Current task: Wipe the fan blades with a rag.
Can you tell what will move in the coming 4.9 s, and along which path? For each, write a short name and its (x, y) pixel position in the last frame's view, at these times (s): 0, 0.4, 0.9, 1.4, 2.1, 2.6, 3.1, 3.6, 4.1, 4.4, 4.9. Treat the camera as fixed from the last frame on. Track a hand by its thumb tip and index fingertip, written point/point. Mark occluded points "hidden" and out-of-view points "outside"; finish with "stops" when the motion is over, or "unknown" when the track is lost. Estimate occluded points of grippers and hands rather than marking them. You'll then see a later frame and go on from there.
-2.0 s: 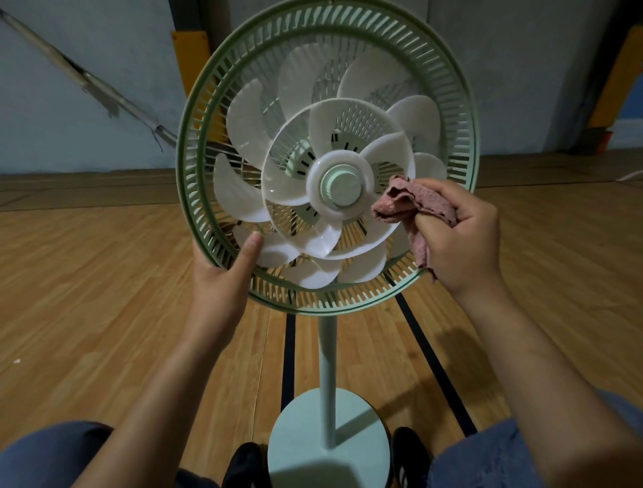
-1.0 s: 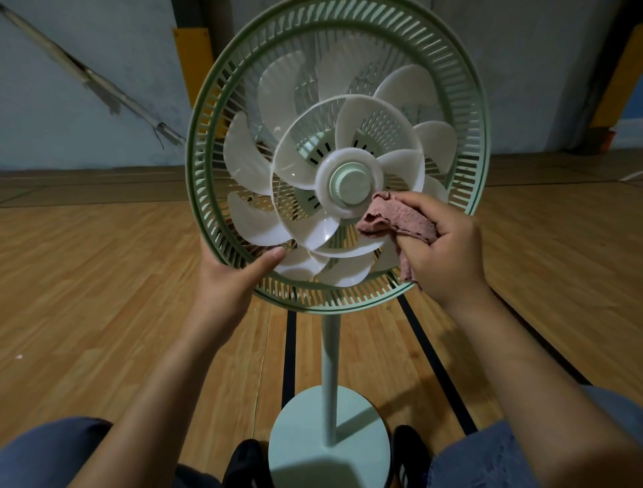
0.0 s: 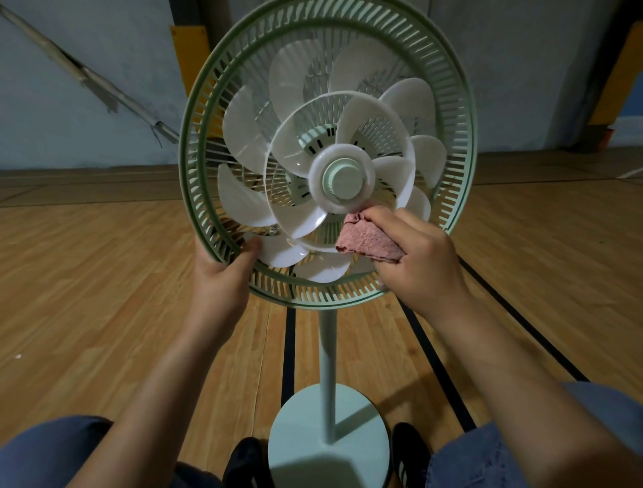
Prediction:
pink rag: (368, 238) (349, 246) (351, 244) (350, 249) (375, 249) (368, 240) (337, 257) (339, 254) (335, 262) (350, 260) (355, 264)
mint green pedestal fan with white blades: (342, 179) (343, 181) (346, 183) (342, 183) (341, 180) (342, 183) (347, 186) (351, 189) stops
right hand: (376, 243)/(365, 212) (355, 253)/(333, 240) (374, 255)/(348, 214) (360, 253)/(333, 234) (393, 259)/(359, 226) (374, 240)/(348, 217) (337, 250)/(315, 250) (330, 238)/(308, 246) (336, 263)/(328, 276) (364, 267)/(347, 272) (371, 272)/(341, 249)

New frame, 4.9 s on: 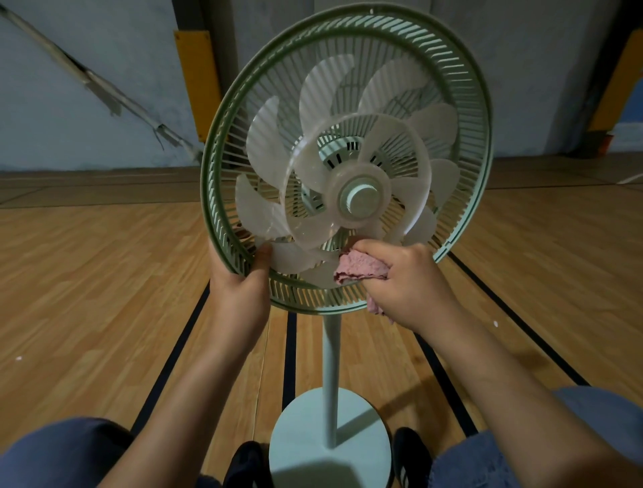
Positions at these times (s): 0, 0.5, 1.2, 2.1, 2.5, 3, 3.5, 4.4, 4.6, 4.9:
pink rag: (361, 268) (322, 280) (370, 274) (365, 269) (362, 257) (362, 243) (363, 247) (337, 249) (371, 226) (368, 230)
mint green pedestal fan with white blades: (359, 196) (361, 200) (354, 198) (346, 195) (341, 182) (335, 170) stops
left hand: (267, 243)/(247, 220) (264, 242)/(245, 226) (263, 243)/(241, 220) (254, 244)/(241, 225) (251, 239)/(240, 217) (253, 230)/(242, 215) (273, 245)/(240, 219) (254, 232)/(248, 222) (249, 224)/(249, 218) (251, 229)/(247, 219)
right hand: (376, 276)/(347, 253) (324, 271)/(307, 253) (390, 291)/(364, 244) (374, 289)/(364, 243) (371, 283)/(356, 231) (372, 264)/(356, 215) (374, 273)/(356, 219) (346, 262)/(329, 217) (373, 244)/(372, 205) (378, 249)/(363, 197)

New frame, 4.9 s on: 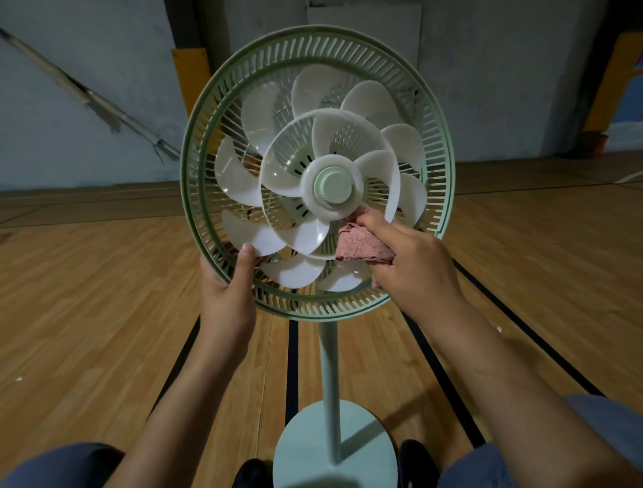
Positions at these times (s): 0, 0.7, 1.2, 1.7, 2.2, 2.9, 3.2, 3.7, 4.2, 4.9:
pink rag: (362, 244) (345, 263) (341, 266) (366, 258) (343, 269) (356, 264) (375, 255) (379, 232) (359, 266) (388, 243)
mint green pedestal fan with white blades: (332, 187) (336, 190) (338, 192) (334, 190) (337, 193) (339, 193) (338, 191) (338, 190) (337, 192) (344, 192)
right hand: (373, 262)/(356, 212) (328, 251)/(313, 256) (339, 267)/(312, 255) (388, 274)/(356, 227) (336, 265)/(315, 253) (359, 272)/(335, 239) (392, 271)/(365, 221) (380, 255)/(380, 201) (355, 262)/(336, 244) (394, 244)/(372, 229)

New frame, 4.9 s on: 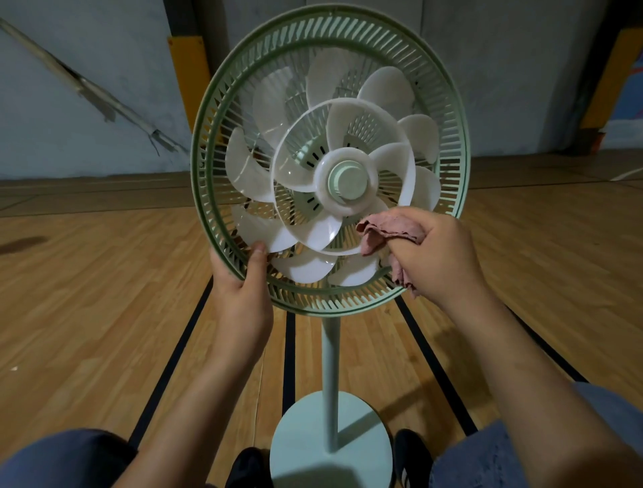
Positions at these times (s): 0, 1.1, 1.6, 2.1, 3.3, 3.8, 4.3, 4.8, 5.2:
pink rag: (389, 233) (368, 241) (392, 229) (377, 228) (358, 248) (380, 236) (380, 238) (361, 249) (365, 252)
left hand: (256, 244)/(236, 223) (256, 244)/(242, 224) (251, 240)/(240, 224) (257, 236)/(240, 223) (272, 243)/(248, 223) (266, 237)/(242, 223) (265, 239)/(243, 223) stops
right hand: (395, 234)/(374, 219) (375, 244)/(355, 243) (401, 230)/(378, 220) (376, 235)/(376, 252) (364, 256)/(368, 267) (383, 241)/(376, 212) (385, 248)/(374, 200) (361, 256)/(353, 253) (365, 261)/(341, 240)

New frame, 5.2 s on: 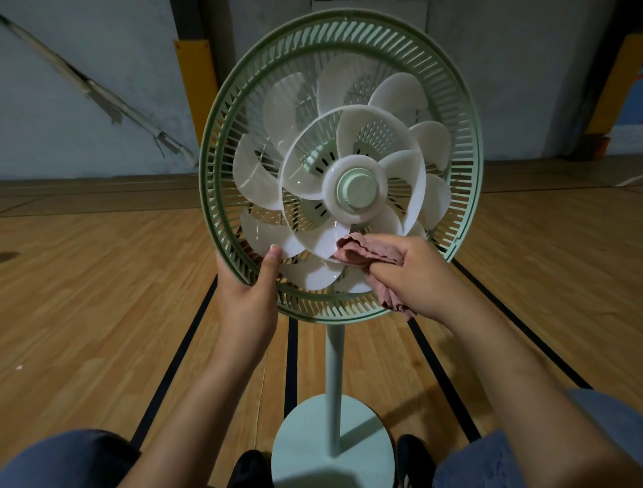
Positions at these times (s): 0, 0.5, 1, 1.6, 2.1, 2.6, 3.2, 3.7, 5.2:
pink rag: (370, 256) (384, 250) (399, 225) (388, 245) (364, 258) (376, 252) (363, 258) (360, 261) (390, 240)
left hand: (272, 246)/(249, 228) (276, 246)/(250, 229) (275, 245)/(250, 227) (272, 246)/(247, 228) (274, 249)/(248, 230) (278, 251)/(251, 230) (278, 252)/(250, 232) (275, 250)/(247, 230) (239, 232)/(244, 230)
right hand: (370, 265)/(346, 244) (391, 256)/(368, 231) (403, 234)/(397, 193) (389, 254)/(383, 215) (361, 256)/(351, 257) (386, 257)/(367, 258) (356, 258)/(355, 271) (344, 258)/(346, 269) (380, 239)/(371, 237)

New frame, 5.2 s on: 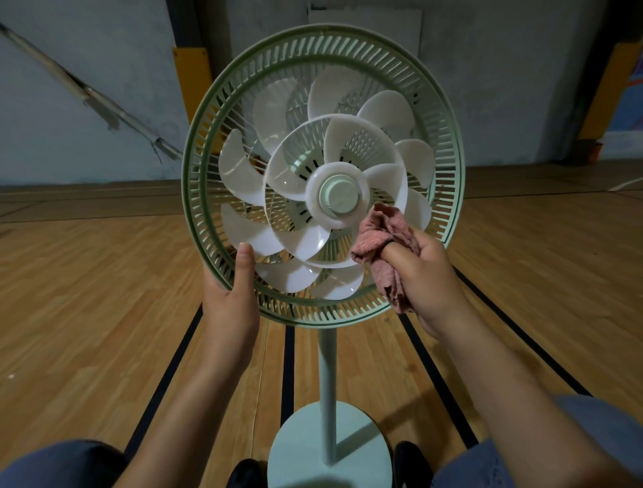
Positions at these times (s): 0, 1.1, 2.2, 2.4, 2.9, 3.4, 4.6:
pink rag: (384, 247) (385, 244) (349, 268) (351, 270) (360, 262) (343, 269) (347, 271)
mint green pedestal fan with white blades: (337, 195) (340, 196) (344, 197) (343, 197) (347, 197) stops
left hand: (234, 239)/(239, 237) (256, 249)/(245, 237) (276, 265)/(255, 248) (273, 266)/(254, 251) (277, 264)/(257, 247) (277, 265)/(262, 253) (271, 263)/(253, 252)
right hand: (375, 246)/(366, 244) (381, 247)/(368, 240) (350, 278)/(335, 249) (353, 281)/(343, 243) (365, 268)/(354, 231) (327, 266)/(335, 278) (331, 268)/(339, 273)

